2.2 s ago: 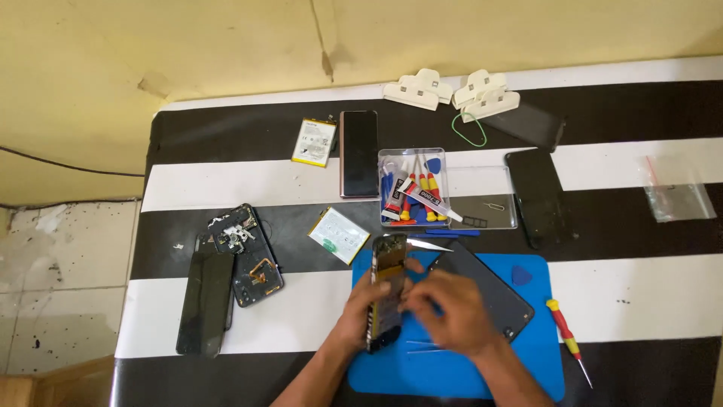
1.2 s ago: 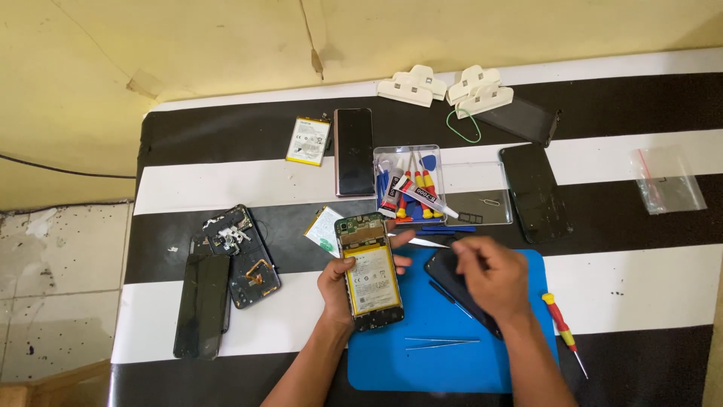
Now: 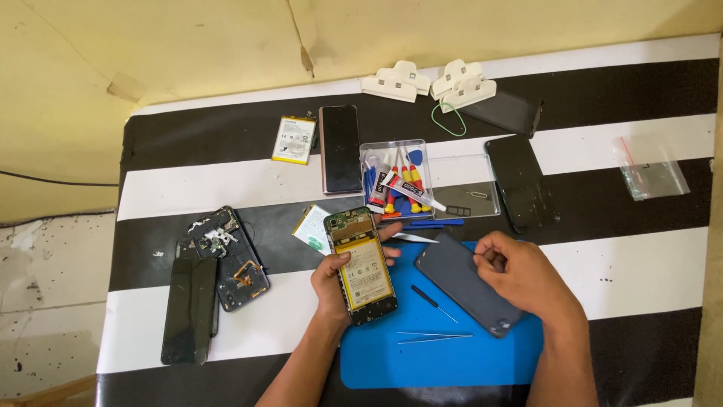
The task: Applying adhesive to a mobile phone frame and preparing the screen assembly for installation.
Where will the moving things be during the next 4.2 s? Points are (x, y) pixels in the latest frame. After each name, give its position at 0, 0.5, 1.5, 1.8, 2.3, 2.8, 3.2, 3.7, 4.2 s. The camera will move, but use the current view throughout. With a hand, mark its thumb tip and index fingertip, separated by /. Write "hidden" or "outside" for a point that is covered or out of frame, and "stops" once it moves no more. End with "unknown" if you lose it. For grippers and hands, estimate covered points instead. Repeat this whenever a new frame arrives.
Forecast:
opened smartphone body with yellow-edged battery: (360, 266) (372, 274) (375, 272) (379, 273) (375, 273) (381, 271) (377, 274) (380, 275) (375, 266)
black phone back cover: (470, 284) (499, 302) (496, 244) (438, 251) (371, 257) (401, 242) (366, 254) (369, 257) (354, 262)
left hand: (341, 246)/(390, 220) (356, 251)/(395, 224) (367, 244)/(398, 227) (349, 235)/(396, 227) (337, 236)/(382, 231) (339, 237)/(391, 236) (335, 235)/(377, 240) (343, 240)/(391, 249) (330, 234)/(395, 222)
right hand: (476, 262)/(474, 256) (493, 267)/(485, 271) (523, 238)/(536, 232) (454, 265)/(476, 267) (401, 283)/(412, 268) (424, 266)/(440, 257) (399, 282)/(407, 248) (403, 298)/(396, 253) (401, 320)/(371, 272)

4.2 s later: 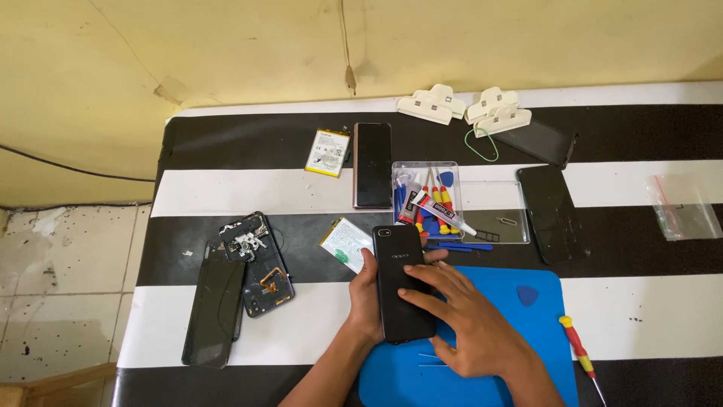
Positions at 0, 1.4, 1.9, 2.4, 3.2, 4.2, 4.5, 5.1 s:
opened smartphone body with yellow-edged battery: (404, 285) (416, 308) (411, 296) (430, 330) (430, 325) (431, 315) (424, 303) (428, 313)
black phone back cover: (404, 283) (416, 308) (411, 296) (430, 330) (430, 325) (431, 315) (424, 303) (428, 313)
left hand: (363, 249)/(426, 242) (410, 304)/(423, 286) (396, 302)/(409, 288) (406, 335)/(412, 322) (385, 322)/(410, 316) (398, 319)/(408, 313) (389, 311)/(406, 298) (392, 314)/(411, 303)
right hand: (425, 342)/(400, 291) (436, 307)/(422, 297) (423, 306)/(416, 281) (450, 335)/(435, 319) (456, 332)/(434, 313) (455, 320)/(422, 303) (452, 307)/(414, 285) (463, 318)/(426, 279)

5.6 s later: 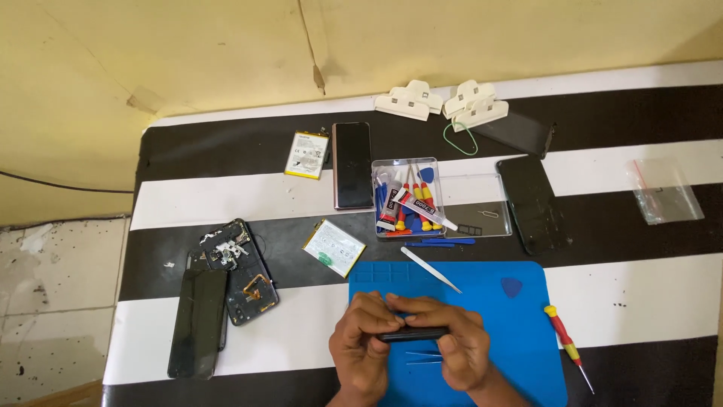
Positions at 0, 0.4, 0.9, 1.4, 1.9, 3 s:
opened smartphone body with yellow-edged battery: (411, 333) (411, 337) (412, 340) (423, 305) (385, 294) (393, 299)
black phone back cover: (411, 333) (411, 337) (412, 340) (423, 305) (385, 296) (393, 300)
left hand: (380, 338)/(394, 331) (387, 347)/(406, 336) (393, 349)/(404, 337) (402, 310)/(413, 295) (385, 294)/(394, 293) (390, 295)/(390, 296)
right hand: (440, 337)/(407, 318) (436, 350)/(403, 322) (428, 343)/(424, 331) (467, 315)/(435, 292) (418, 301)/(417, 288) (420, 303)/(421, 292)

